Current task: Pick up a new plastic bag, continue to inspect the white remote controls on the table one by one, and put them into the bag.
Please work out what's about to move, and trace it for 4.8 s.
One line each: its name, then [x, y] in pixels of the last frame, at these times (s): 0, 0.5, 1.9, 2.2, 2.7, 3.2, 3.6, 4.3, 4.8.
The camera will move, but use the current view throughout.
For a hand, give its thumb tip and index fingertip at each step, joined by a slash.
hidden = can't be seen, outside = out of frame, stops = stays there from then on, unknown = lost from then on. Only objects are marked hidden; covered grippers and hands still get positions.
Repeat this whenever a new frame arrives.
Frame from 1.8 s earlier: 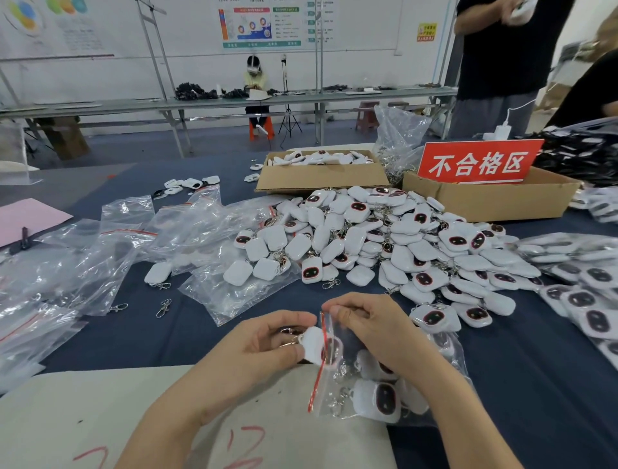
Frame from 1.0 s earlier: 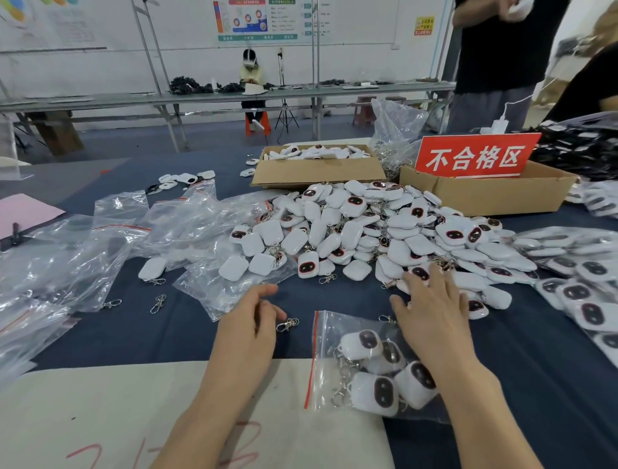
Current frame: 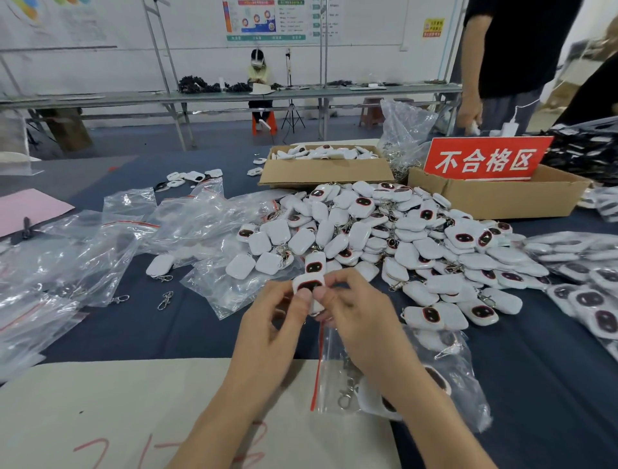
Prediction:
white keychain remote: [309, 288] [308, 293] [312, 292] [314, 291] [308, 283] [313, 295] [303, 302] [311, 289] [313, 301]
left hand: [305, 288]/[314, 284] [302, 287]/[318, 290] [319, 298]/[326, 289] [308, 297]/[315, 289] [309, 286]/[309, 270] [304, 289]/[307, 296] [289, 288]/[308, 295] [309, 303]/[315, 272] [306, 301]/[310, 282]
right hand: [314, 286]/[322, 286] [317, 287]/[314, 281] [324, 282]/[318, 288] [314, 287]/[311, 277] [326, 296]/[317, 280] [323, 288]/[313, 277] [308, 296]/[298, 287] [317, 288]/[312, 276] [324, 302]/[321, 273]

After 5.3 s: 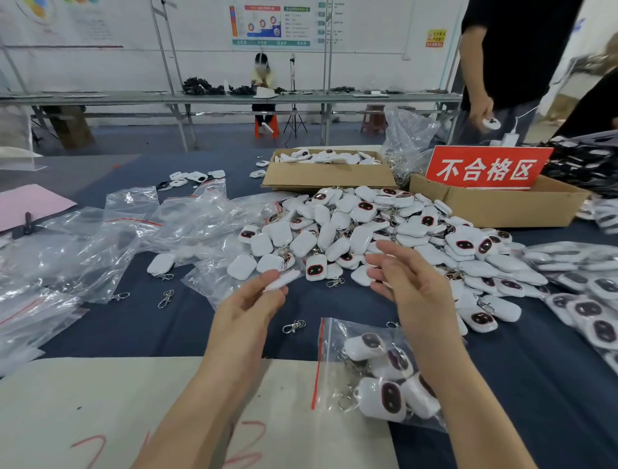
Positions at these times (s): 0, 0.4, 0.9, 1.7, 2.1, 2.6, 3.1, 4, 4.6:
clear zip bag with red seal: [379, 372] [388, 374] stops
white keychain remote: [282, 280] [293, 336] [346, 348] [376, 385] stops
white keychain remote: hidden hidden hidden hidden [414, 294] [419, 292] [328, 288] [311, 302] [319, 298]
left hand: [281, 289]/[284, 272] [282, 328]/[298, 311] [330, 343]/[334, 319] [335, 327]/[343, 306] [284, 309]/[301, 305] [284, 308]/[301, 304] [313, 295]/[318, 279] [308, 299]/[318, 302] [324, 309]/[334, 291]
right hand: [385, 260]/[376, 243] [327, 316]/[321, 309] [338, 315]/[322, 304] [368, 284]/[351, 275] [406, 294]/[404, 278] [424, 297]/[424, 280] [339, 280]/[325, 287] [320, 301]/[314, 287] [326, 294]/[324, 287]

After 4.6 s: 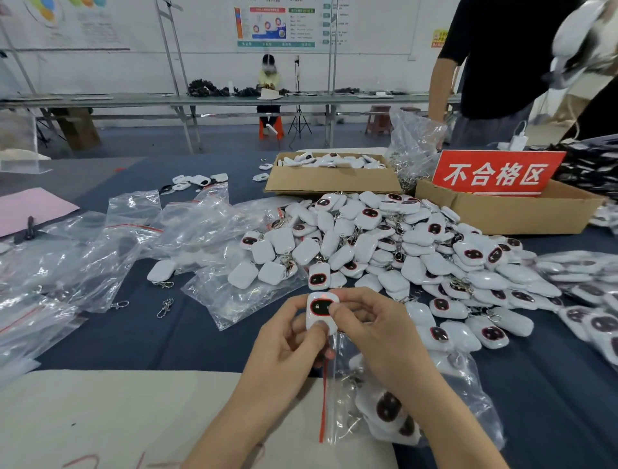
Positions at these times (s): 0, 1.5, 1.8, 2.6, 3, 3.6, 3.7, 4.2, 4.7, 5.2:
white keychain remote: [322, 311] [321, 303] [318, 304] [315, 306] [317, 300] [318, 312] [317, 313] [284, 289] [302, 337] [326, 359]
left hand: [326, 323]/[337, 305] [317, 310]/[315, 293] [309, 311]/[308, 299] [325, 321]/[324, 320] [320, 316]/[312, 304] [304, 310]/[314, 305] [303, 309]/[313, 305] [264, 285]/[278, 285] [285, 324]/[299, 314] [314, 347]/[326, 335]
right hand: [329, 307]/[327, 300] [332, 313]/[329, 281] [334, 311]/[330, 284] [334, 306]/[332, 307] [332, 305]/[330, 292] [329, 305]/[332, 302] [330, 304]/[333, 304] [424, 261]/[406, 253] [423, 298]/[404, 285] [406, 311]/[391, 295]

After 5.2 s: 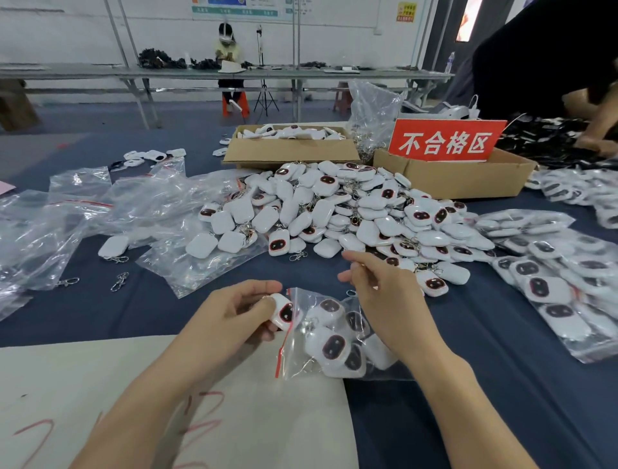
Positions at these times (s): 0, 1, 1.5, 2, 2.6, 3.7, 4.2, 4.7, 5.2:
white keychain remote: [280, 310] [316, 308] [352, 326] [352, 326] [352, 326] hidden hidden hidden hidden
white keychain remote: hidden [372, 271] [373, 270] [377, 272] [329, 247] [292, 282] [295, 281] [296, 281] [292, 273]
left hand: [271, 303]/[282, 292] [298, 305]/[294, 282] [299, 319]/[308, 282] [245, 285]/[264, 275] [260, 271]/[262, 246] [291, 282]/[295, 287] [299, 287]/[303, 278] [300, 294]/[304, 275] [284, 282]/[291, 259]
right hand: [356, 265]/[343, 252] [392, 258]/[378, 241] [367, 274]/[378, 265] [368, 276]/[384, 278] [337, 257]/[332, 250] [301, 281]/[295, 274] [306, 277]/[300, 272] [306, 279]/[301, 268] [305, 275]/[304, 266]

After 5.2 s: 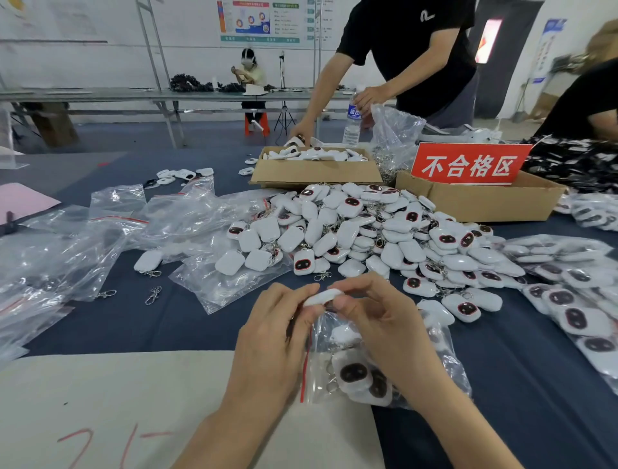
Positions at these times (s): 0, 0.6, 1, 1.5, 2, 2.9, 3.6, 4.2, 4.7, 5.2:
white keychain remote: [323, 297] [324, 295] [326, 298] [324, 299] [319, 308] [323, 306] [317, 306] [298, 339] [318, 341] [330, 326]
left hand: [314, 305]/[320, 282] [321, 302]/[323, 275] [321, 311]/[325, 278] [314, 310]/[325, 293] [299, 287]/[316, 283] [303, 285]/[303, 321] [300, 281]/[304, 331] [297, 311]/[298, 329] [309, 316]/[322, 330] [324, 327]/[323, 311]
right hand: [333, 298]/[334, 290] [338, 302]/[338, 294] [336, 304]/[336, 287] [343, 301]/[339, 294] [321, 314]/[311, 286] [336, 290]/[323, 285] [332, 290]/[316, 288] [412, 269]/[397, 252] [399, 273]/[382, 261] [403, 272]/[385, 259]

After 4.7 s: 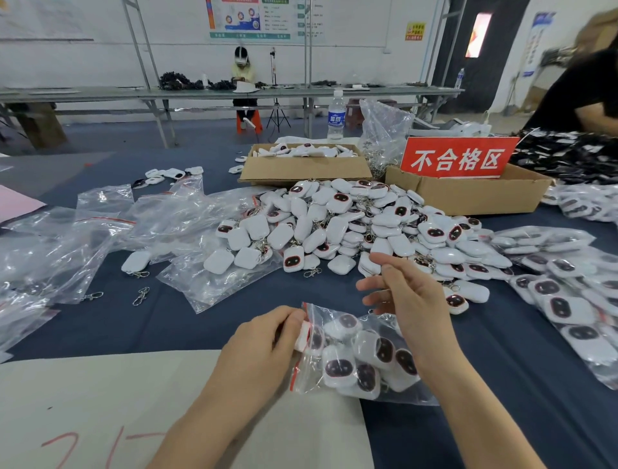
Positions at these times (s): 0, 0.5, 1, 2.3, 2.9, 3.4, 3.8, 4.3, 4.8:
white keychain remote: [308, 337] [320, 322] [337, 326] stops
white keychain remote: hidden hidden hidden hidden [264, 267] [247, 279] [249, 280] [248, 267] [253, 284]
left hand: [297, 312]/[311, 326] [313, 322]/[312, 306] [311, 315]/[323, 326] [284, 246]/[250, 226] [275, 271]/[270, 260] [249, 283]/[256, 263] [254, 281]/[258, 263] [255, 266]/[247, 247] [245, 283]/[250, 268]
right hand: [387, 267]/[369, 255] [390, 266]/[372, 253] [393, 264]/[376, 253] [397, 266]/[381, 253] [395, 267]/[379, 255] [380, 270]/[364, 262] [380, 265]/[361, 259] [438, 251]/[420, 236] [437, 251]/[422, 235]

